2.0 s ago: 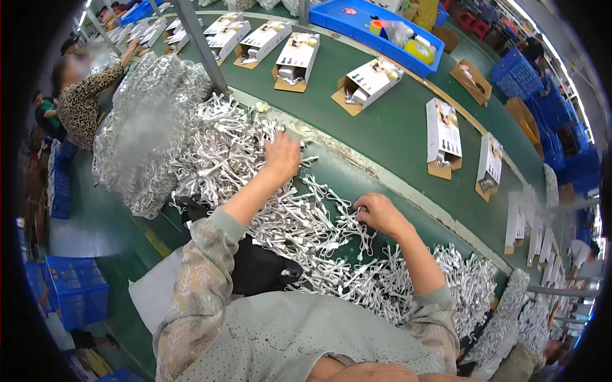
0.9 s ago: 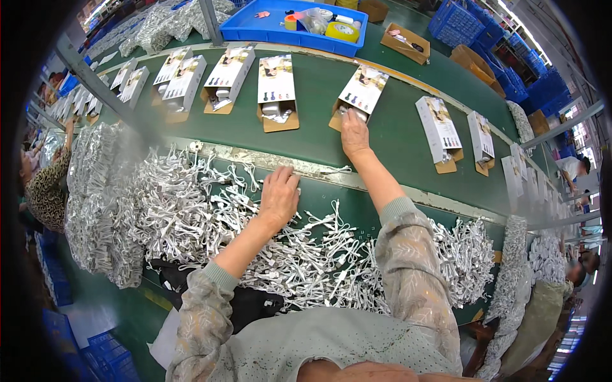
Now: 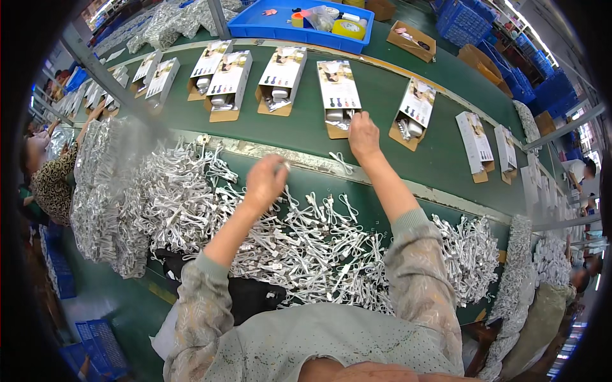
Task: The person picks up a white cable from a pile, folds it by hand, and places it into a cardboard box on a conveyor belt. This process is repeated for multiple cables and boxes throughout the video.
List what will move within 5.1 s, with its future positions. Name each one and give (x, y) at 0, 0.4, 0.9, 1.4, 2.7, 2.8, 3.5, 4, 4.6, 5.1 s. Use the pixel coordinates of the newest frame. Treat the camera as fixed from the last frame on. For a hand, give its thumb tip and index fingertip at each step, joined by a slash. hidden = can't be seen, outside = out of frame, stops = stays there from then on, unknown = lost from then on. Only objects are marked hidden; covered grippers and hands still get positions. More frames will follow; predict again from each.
white cable: (341, 162) (355, 166) (328, 108) hidden hidden hidden hidden hidden hidden hidden
white cable: (285, 167) (261, 145) (263, 147) (259, 147) (260, 152) (261, 153) (261, 153) (262, 153) (265, 152) (267, 151)
white cable: hidden (342, 206) (342, 206) (342, 206) (342, 206) (342, 206) (334, 208) (357, 132) hidden hidden
white cable: hidden hidden hidden hidden (316, 200) (316, 200) (316, 200) (316, 200) (327, 190) (356, 105)
left hand: (284, 169)/(283, 163) (260, 146)/(257, 147) (262, 149)/(258, 149) (260, 149)/(255, 150) (258, 154)/(255, 154) (258, 154)/(255, 155) (260, 155)/(256, 156) (262, 154)/(258, 155) stops
right hand: (355, 126)/(355, 123) (357, 173)/(365, 167) (327, 117)/(333, 119) (340, 153)/(349, 154) (349, 166)/(353, 169) (350, 159)/(354, 162) (337, 215)/(345, 215) (356, 136)/(361, 139) (337, 193)/(339, 193) (347, 109)/(354, 112)

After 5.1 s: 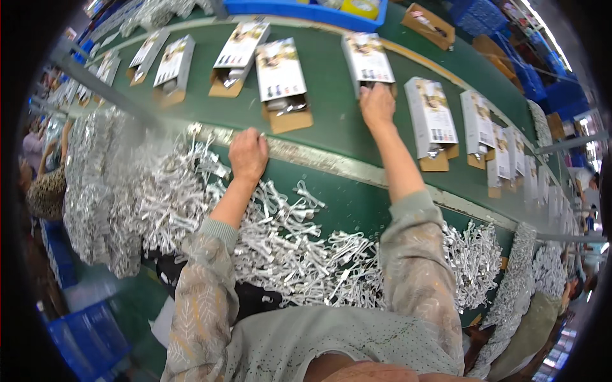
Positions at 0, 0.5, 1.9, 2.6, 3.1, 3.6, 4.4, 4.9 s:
white cable: (309, 196) (321, 170) hidden hidden hidden hidden hidden hidden
right hand: (359, 91)/(367, 94) (334, 177)/(336, 179) (327, 105)/(336, 107) (334, 121)/(339, 126) (283, 182)/(291, 178) (306, 171)/(308, 175) (302, 178)/(294, 173) (305, 216)/(295, 207)

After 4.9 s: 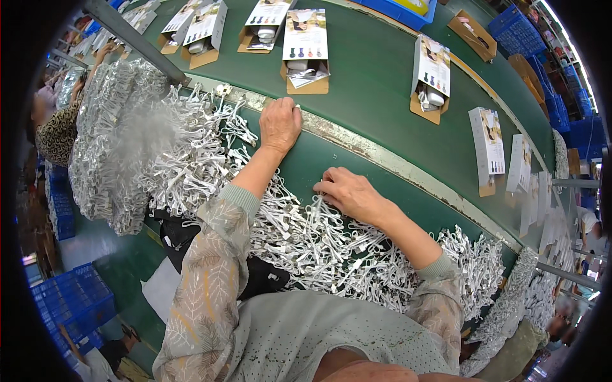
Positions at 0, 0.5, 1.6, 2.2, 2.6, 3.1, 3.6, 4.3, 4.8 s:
white cable: (318, 197) (356, 90) hidden hidden hidden hidden hidden hidden hidden
white cable: hidden hidden (355, 158) (403, 87) (421, 104) hidden hidden hidden hidden
white cable: hidden hidden hidden hidden hidden hidden hidden (402, 201) (441, 123)
white cable: hidden hidden hidden hidden hidden hidden hidden (385, 190) (367, 198)
right hand: (329, 198)/(321, 187) (352, 99)/(359, 109) (357, 163)/(358, 165) (390, 103)/(396, 97) (420, 117)/(420, 108) (358, 183)/(360, 174) (413, 161)/(420, 149) (409, 201)/(407, 199) (436, 126)/(439, 123)

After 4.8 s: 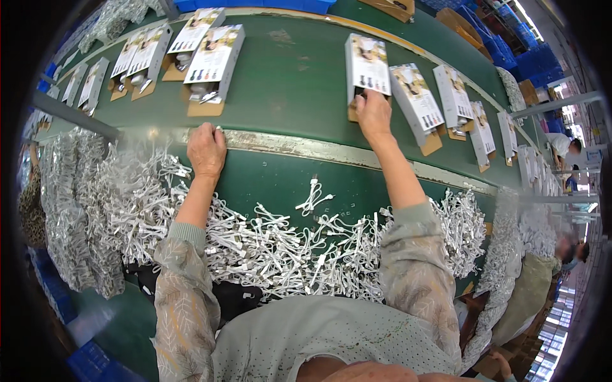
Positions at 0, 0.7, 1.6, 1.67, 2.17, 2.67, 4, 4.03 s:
white cable: (218, 128) (218, 126) (217, 127) (217, 128) (215, 128) (214, 129) (339, 152) (337, 150)
white cable: (313, 192) (308, 160) hidden hidden hidden hidden hidden hidden
white cable: (315, 203) (315, 203) (298, 200) (297, 194) (300, 131) hidden hidden hidden
left hand: (216, 130)/(212, 132) (217, 129)/(212, 132) (217, 130)/(212, 132) (217, 130)/(212, 132) (215, 131)/(210, 134) (215, 131)/(209, 134) (335, 165)/(330, 166) (333, 163)/(329, 164)
right hand: (359, 100)/(362, 95) (317, 172)/(320, 173) (318, 199)/(322, 193) (318, 196)/(322, 193) (317, 144)/(321, 148) (335, 136)/(338, 128) (392, 110)/(391, 102) (386, 116)/(383, 106)

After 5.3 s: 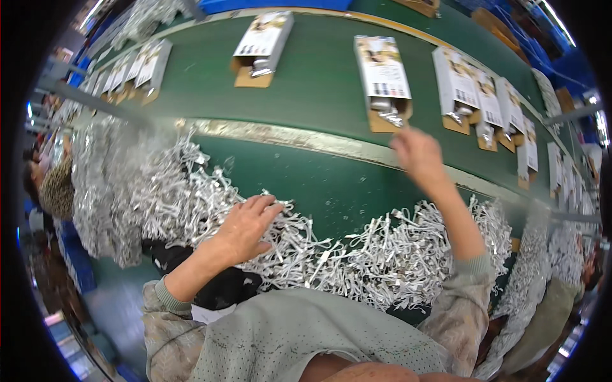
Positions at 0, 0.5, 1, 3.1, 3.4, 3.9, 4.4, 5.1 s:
bunch of white cables: (273, 218) (280, 187) (279, 181) hidden hidden hidden hidden hidden
white cable: hidden (325, 201) (309, 200) hidden hidden hidden hidden hidden
white cable: hidden hidden hidden (250, 90) (262, 78) hidden hidden hidden
white cable: hidden hidden hidden hidden hidden (281, 183) (269, 145) (272, 85)
white cable: hidden hidden hidden hidden hidden (309, 146) (310, 133) (350, 85)
left hand: (266, 238)/(280, 204) (278, 198)/(274, 185) (271, 179)/(268, 181) (245, 103)/(242, 108) (265, 85)/(261, 80) (271, 181)/(271, 174) (257, 154)/(254, 154) (270, 96)/(267, 84)
right hand: (393, 147)/(395, 139) (338, 201)/(341, 196) (321, 198)/(326, 194) (324, 145)/(331, 152) (320, 146)/(327, 152) (308, 155)/(311, 151) (320, 143)/(322, 153) (345, 83)/(349, 86)

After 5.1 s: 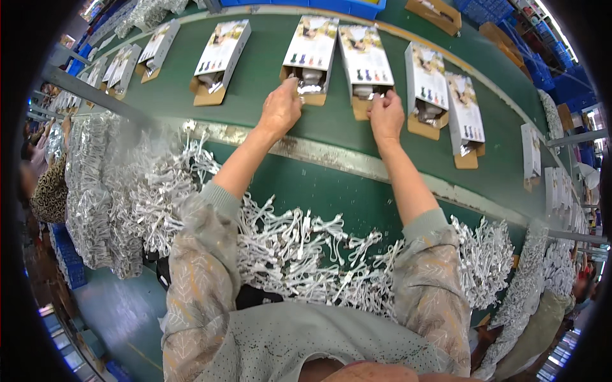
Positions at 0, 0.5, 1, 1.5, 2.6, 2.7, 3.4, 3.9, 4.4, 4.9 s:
white cable: hidden (313, 200) (281, 97) hidden hidden hidden hidden hidden hidden hidden
white cable: hidden (322, 207) (310, 206) (315, 208) (256, 63) hidden hidden hidden hidden hidden
white cable: hidden (328, 208) (325, 205) (325, 205) (325, 205) (325, 205) (241, 97) hidden hidden hidden
white cable: hidden (334, 247) (334, 247) (334, 247) (334, 247) (334, 247) (334, 247) (334, 247) (309, 192) (294, 147)
left hand: (294, 100)/(291, 86) (301, 208)/(300, 203) (277, 110)/(271, 111) (311, 198)/(314, 180) (255, 71)/(253, 63) (273, 88)/(278, 75) (242, 109)/(236, 110) (334, 221)/(347, 218) (306, 204)/(300, 199) (293, 149)/(293, 152)
right hand: (374, 94)/(376, 96) (355, 159)/(358, 160) stops

